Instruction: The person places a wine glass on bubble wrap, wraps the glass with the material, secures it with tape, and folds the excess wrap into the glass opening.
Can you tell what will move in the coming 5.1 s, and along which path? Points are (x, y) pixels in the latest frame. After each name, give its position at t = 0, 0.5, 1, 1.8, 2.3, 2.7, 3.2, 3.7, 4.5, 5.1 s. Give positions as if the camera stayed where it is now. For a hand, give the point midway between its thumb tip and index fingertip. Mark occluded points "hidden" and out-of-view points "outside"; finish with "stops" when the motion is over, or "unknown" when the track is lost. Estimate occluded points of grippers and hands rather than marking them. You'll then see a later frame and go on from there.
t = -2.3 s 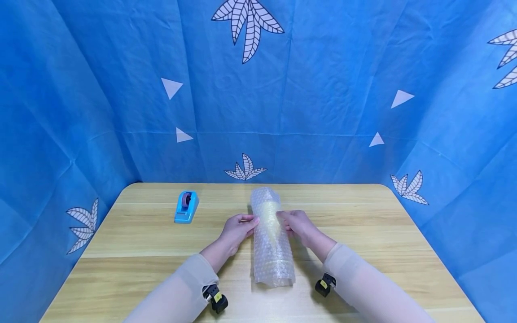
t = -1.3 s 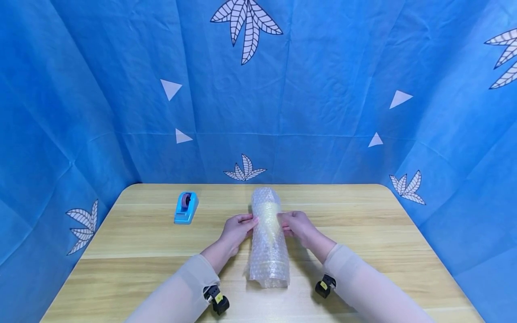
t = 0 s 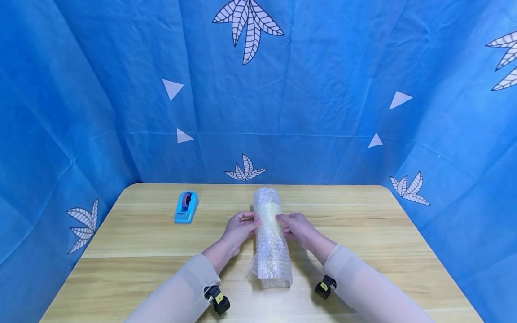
left hand: (255, 219) (256, 219) (256, 218) (257, 219) (257, 218) (259, 218) (260, 218) (261, 218) (240, 213) (193, 199)

